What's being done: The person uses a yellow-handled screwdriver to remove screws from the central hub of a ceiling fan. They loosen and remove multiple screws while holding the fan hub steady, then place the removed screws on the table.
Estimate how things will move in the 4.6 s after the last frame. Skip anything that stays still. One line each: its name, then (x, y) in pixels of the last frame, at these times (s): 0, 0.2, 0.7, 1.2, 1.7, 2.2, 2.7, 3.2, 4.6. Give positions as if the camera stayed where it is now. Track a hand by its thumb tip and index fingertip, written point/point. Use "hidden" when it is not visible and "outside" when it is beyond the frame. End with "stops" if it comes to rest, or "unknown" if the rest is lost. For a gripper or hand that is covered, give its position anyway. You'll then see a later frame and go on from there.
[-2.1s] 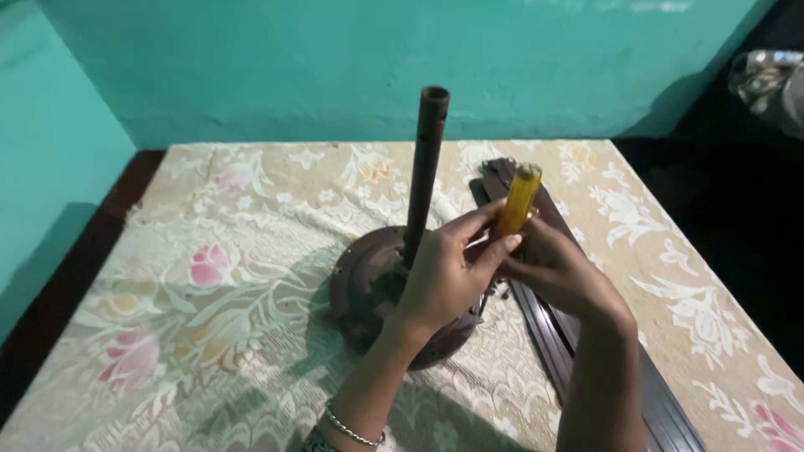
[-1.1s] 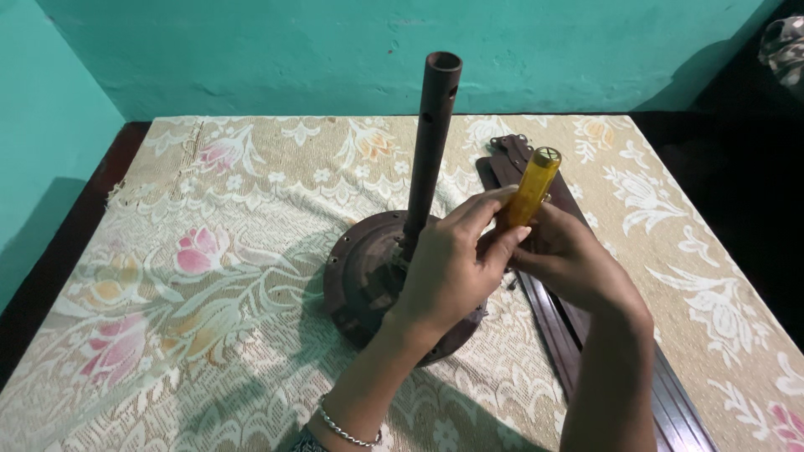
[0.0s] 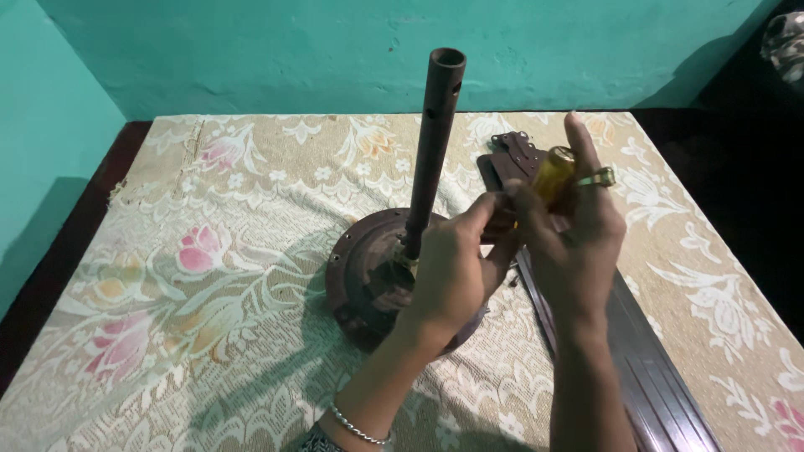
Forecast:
yellow-handled screwdriver: (538, 198) (524, 193) (526, 192) (523, 192) (519, 208) (532, 227) (520, 224) (533, 241) (537, 252)
left hand: (522, 231)/(522, 203) (517, 223)/(519, 191) (518, 226)/(517, 196) (513, 234)/(517, 202) (514, 234)/(515, 204) (520, 260)/(500, 192) (458, 274)/(405, 224) (449, 275)/(408, 228) (451, 278)/(406, 227)
right hand: (519, 194)/(577, 132) (516, 191)/(552, 126) (511, 190)/(551, 136) (508, 192)/(544, 136) (521, 183)/(547, 137) (542, 181)/(587, 170) (541, 161)/(556, 143) (591, 158)/(588, 158) (598, 172)/(592, 179)

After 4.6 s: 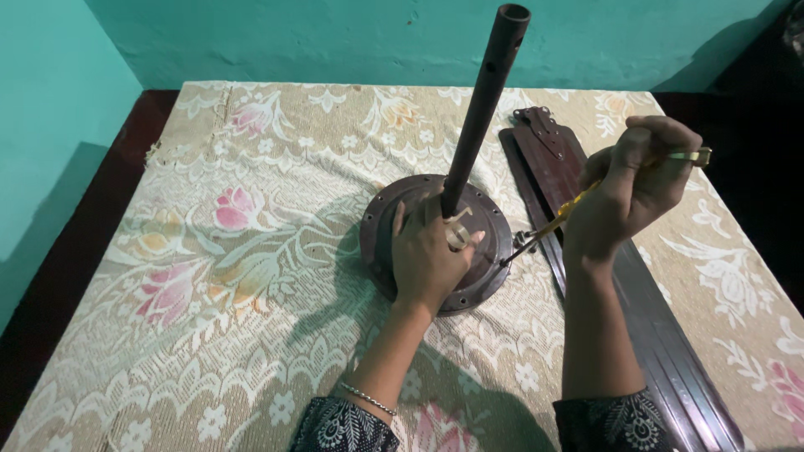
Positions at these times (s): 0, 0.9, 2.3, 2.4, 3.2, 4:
yellow-handled screwdriver: (573, 206) (555, 193) (577, 196) (589, 202) (569, 204) (572, 201)
left hand: (481, 236)/(441, 185) (478, 235)/(442, 189) (479, 231)/(445, 192) (479, 231)/(442, 186) (572, 222)/(572, 184) (527, 237)/(505, 181)
right hand: (638, 130)/(632, 137) (606, 92)/(598, 126) (642, 103)/(629, 132) (666, 114)/(645, 141) (642, 106)/(594, 125) (633, 109)/(598, 129)

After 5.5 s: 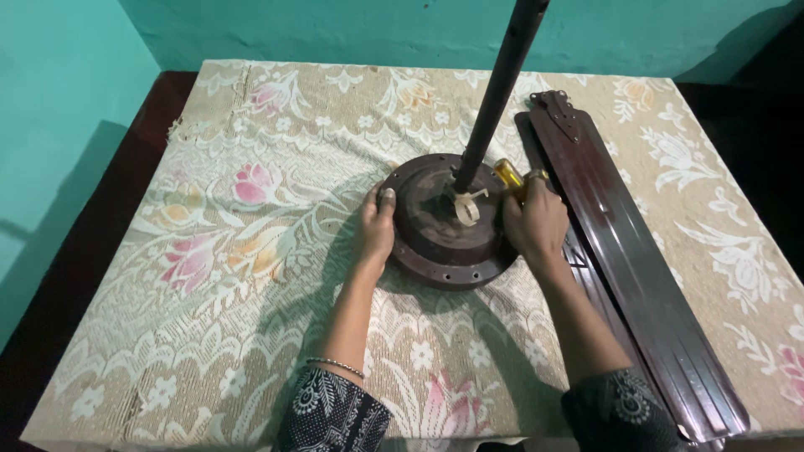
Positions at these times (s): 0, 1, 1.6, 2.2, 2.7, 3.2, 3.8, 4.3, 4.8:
yellow-handled screwdriver: (515, 186) (524, 174) (544, 196) (603, 199) (600, 199) (595, 199) (558, 179) (546, 167) (563, 165)
left hand: (389, 190)/(381, 182) (385, 191)/(352, 174) (407, 191)/(377, 160) (424, 213)/(396, 182) (425, 213)/(410, 192) (425, 214)/(411, 193) (524, 218)/(521, 154) (536, 184)/(547, 164) (539, 181)/(548, 132)
right hand: (508, 192)/(525, 188) (507, 195)/(516, 189) (519, 222)/(521, 222) (595, 192)/(606, 178) (590, 188)/(607, 175) (585, 187)/(603, 175) (544, 181)/(626, 106) (561, 142)/(589, 98) (583, 138)/(615, 93)

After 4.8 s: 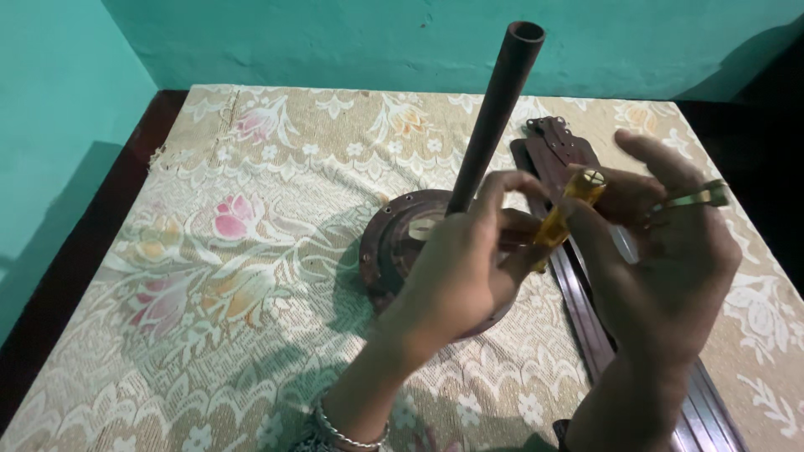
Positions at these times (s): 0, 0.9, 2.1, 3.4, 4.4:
yellow-handled screwdriver: (554, 227) (541, 217) (549, 205) (495, 187) (517, 196)
small dark screw: hidden hidden (495, 317) (506, 283) (536, 270)
left hand: (529, 240)/(538, 188) (545, 248)/(547, 212) (545, 241)/(529, 214) (519, 208)/(491, 176) (541, 212)/(514, 160)
right hand: (575, 203)/(609, 156) (555, 203)/(595, 150) (533, 201)/(577, 145) (508, 297)/(510, 283) (545, 264)/(541, 254)

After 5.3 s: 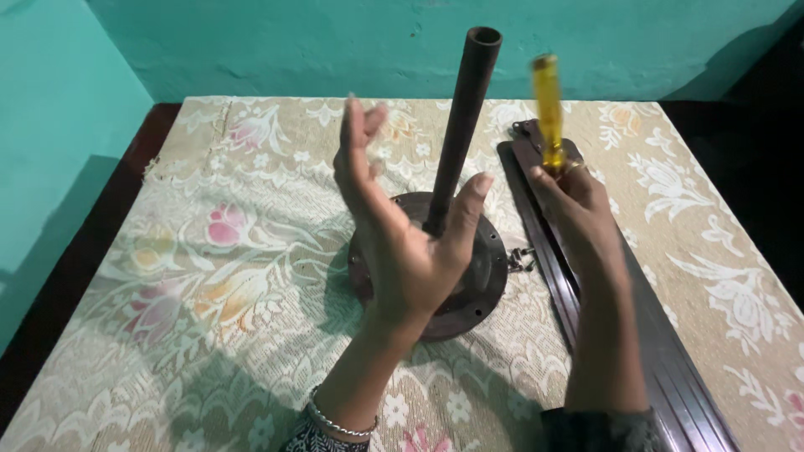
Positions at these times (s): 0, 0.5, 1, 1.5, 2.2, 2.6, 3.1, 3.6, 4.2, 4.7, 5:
yellow-handled screwdriver: (553, 151) (500, 179) (526, 191) (540, 175) (561, 211) (554, 219) (545, 220) (549, 221) (530, 220) (544, 218) (542, 219)
left hand: (478, 185)/(359, 126) (462, 204)/(462, 190) (462, 235)/(400, 192) (453, 237)/(432, 191) (471, 285)/(400, 201) (472, 282)/(407, 209) (472, 283)/(408, 209) (473, 283)/(408, 209) (469, 281)/(409, 208) (473, 282)/(412, 210) (474, 286)/(412, 212)
right hand: (538, 180)/(533, 180) (471, 208)/(488, 205) (501, 222)/(507, 214) (539, 190)/(519, 206) (533, 246)/(533, 235) (526, 258)/(526, 243) (524, 255)/(523, 244) (525, 255)/(525, 243) (503, 260)/(527, 198) (522, 232)/(555, 173) (535, 208)/(596, 140)

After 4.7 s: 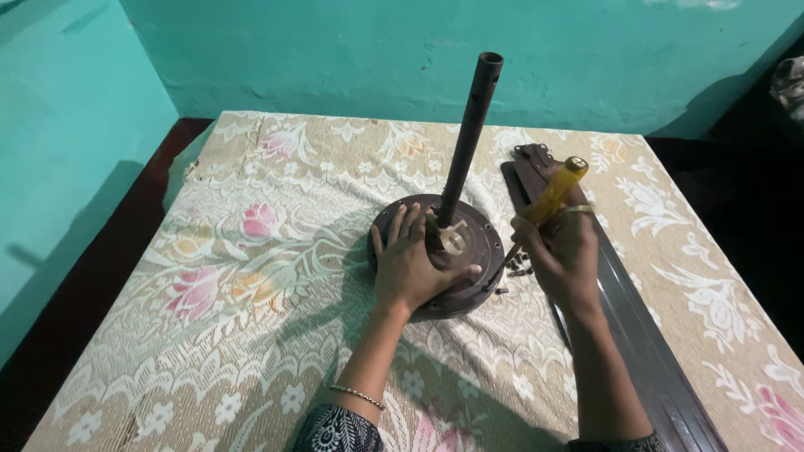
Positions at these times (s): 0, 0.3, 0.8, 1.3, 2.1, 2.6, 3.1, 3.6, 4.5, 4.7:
yellow-handled screwdriver: (538, 213) (536, 212) (535, 222) (527, 218) (529, 216) (540, 216) (529, 217) (527, 225) (523, 222) (520, 218)
right hand: (519, 225)/(546, 177) (530, 204)/(577, 149) (557, 184)/(572, 151) (541, 185)/(554, 158) (542, 177)/(551, 144) (543, 188)/(574, 158) (539, 179)/(558, 162) (533, 185)/(559, 168) (525, 185)/(547, 162) (530, 173)/(558, 141)

